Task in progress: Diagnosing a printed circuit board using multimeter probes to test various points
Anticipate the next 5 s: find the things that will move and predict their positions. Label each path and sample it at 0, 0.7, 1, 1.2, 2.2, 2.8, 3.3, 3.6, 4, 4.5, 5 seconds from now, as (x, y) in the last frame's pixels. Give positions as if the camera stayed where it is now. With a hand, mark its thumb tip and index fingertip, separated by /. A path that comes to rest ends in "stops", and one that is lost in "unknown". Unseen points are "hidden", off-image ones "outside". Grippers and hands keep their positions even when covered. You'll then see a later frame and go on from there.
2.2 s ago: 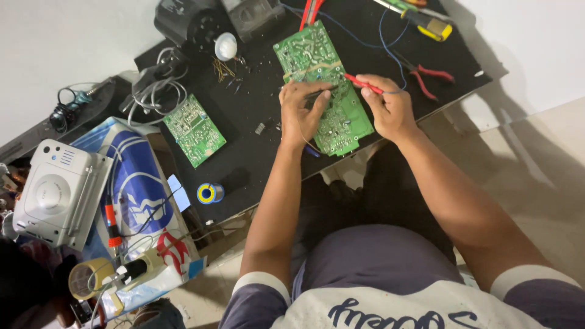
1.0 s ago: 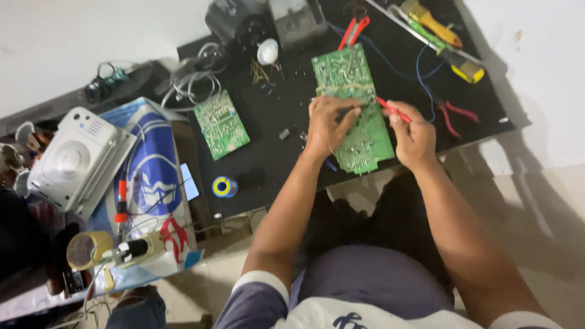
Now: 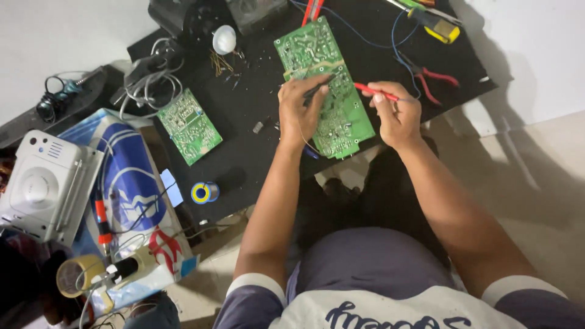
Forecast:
red multimeter probe: (376, 92) (375, 90) (379, 96) (379, 92) (382, 87) (384, 99) (377, 105) (375, 105) (370, 112) (365, 113) (365, 112)
black multimeter probe: (316, 88) (308, 87) (295, 85) (290, 86) (287, 85) (293, 87) (306, 90) stops
large green circuit board: (324, 88) (324, 88) (324, 88) (324, 88) (327, 95) (335, 101) stops
left hand: (329, 90)/(327, 78) (324, 83)/(325, 72) (305, 83)/(300, 75) (298, 86)/(298, 80) (296, 86)/(296, 72) (300, 86)/(302, 77) (313, 91)/(315, 85) (313, 92)/(316, 89) stops
right hand: (377, 94)/(369, 87) (378, 92)/(371, 87) (375, 96)/(377, 91) (375, 93)/(375, 90) (365, 101)/(376, 84) (378, 99)/(378, 95) (373, 106)/(370, 100) (371, 108)/(368, 101) (366, 113)/(363, 110) (361, 114)/(357, 110) (361, 113)/(358, 109)

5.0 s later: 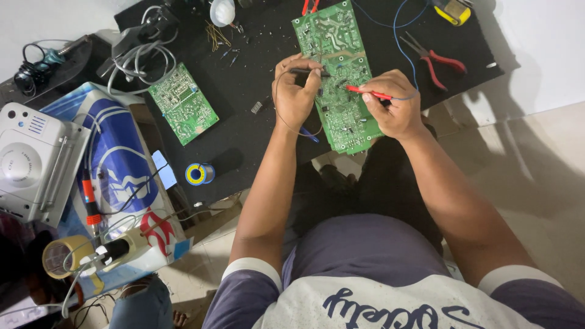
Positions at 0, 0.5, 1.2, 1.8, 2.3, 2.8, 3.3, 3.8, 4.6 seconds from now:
red multimeter probe: (368, 92) (370, 92) (379, 83) (365, 81) (366, 80) (366, 81) (365, 80) (369, 79) (365, 96)
right hand: (365, 93)/(362, 89) (366, 92)/(362, 88) (377, 84)/(373, 81) (366, 83)/(361, 76) (367, 81)/(362, 75) (365, 83)/(361, 75) (364, 82)/(359, 76) (369, 80)/(363, 75) (362, 96)/(358, 92)

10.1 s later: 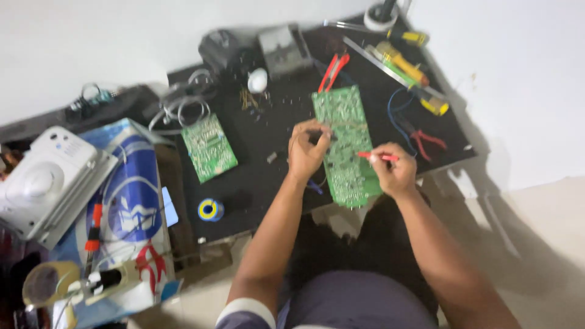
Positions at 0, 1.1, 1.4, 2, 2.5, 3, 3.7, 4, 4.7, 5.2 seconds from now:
red multimeter probe: (378, 156) (383, 149) (392, 146) (393, 149) (394, 147) (393, 150) (395, 154) (392, 150) (380, 151) (379, 152)
left hand: (329, 135)/(326, 131) (320, 130)/(321, 129) (320, 129)/(319, 127) (318, 131)/(317, 128) (319, 132)/(318, 129) (318, 129)/(317, 128) (320, 136)/(318, 131) stops
right hand: (373, 154)/(374, 151) (382, 148)/(377, 150) (390, 141)/(385, 148) (392, 141)/(388, 149) (390, 140)/(392, 145) (381, 143)/(394, 149) (384, 146)/(392, 150) (384, 151)/(387, 148) (376, 152)/(376, 148) (375, 152)/(374, 150)

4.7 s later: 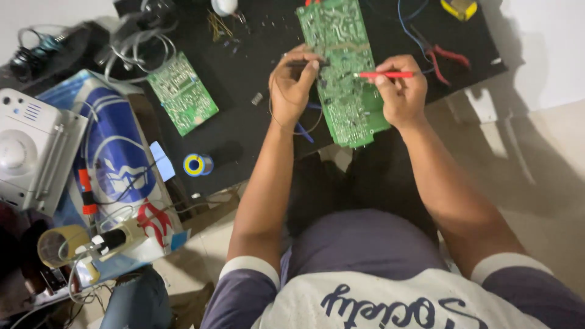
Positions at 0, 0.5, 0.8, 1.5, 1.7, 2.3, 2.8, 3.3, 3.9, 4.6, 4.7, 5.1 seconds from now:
red multimeter probe: (386, 75) (384, 76) (393, 70) (394, 65) (399, 54) (401, 54) (412, 56) (412, 56) (411, 55) (399, 61) (395, 64) (385, 74)
right hand: (380, 76)/(380, 71) (380, 76)/(378, 73) (389, 68)/(384, 62) (389, 65)/(383, 58) (387, 68)/(389, 51) (380, 64)/(392, 44) (420, 58)/(404, 41) (420, 57)/(407, 38) (419, 58)/(407, 38) (397, 61)/(390, 54) (392, 63)/(386, 58) (378, 74)/(374, 71)

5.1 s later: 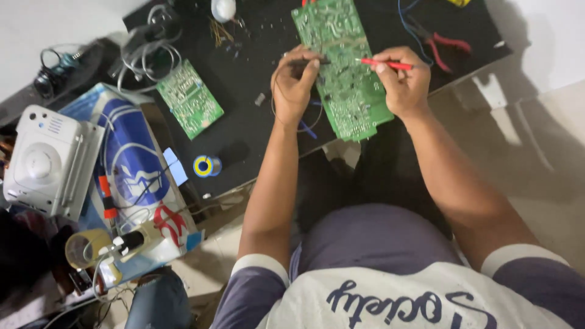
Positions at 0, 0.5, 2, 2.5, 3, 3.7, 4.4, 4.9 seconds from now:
red multimeter probe: (387, 64) (376, 73) (374, 71) (376, 73) (376, 72) (377, 75) (368, 77) (368, 76)
right hand: (379, 64)/(375, 62) (369, 72)/(367, 71) (368, 71)/(366, 68) (369, 72)/(369, 70) (368, 71)/(370, 68) (371, 75)/(369, 74) (362, 75)/(360, 73) (362, 75)/(360, 74)

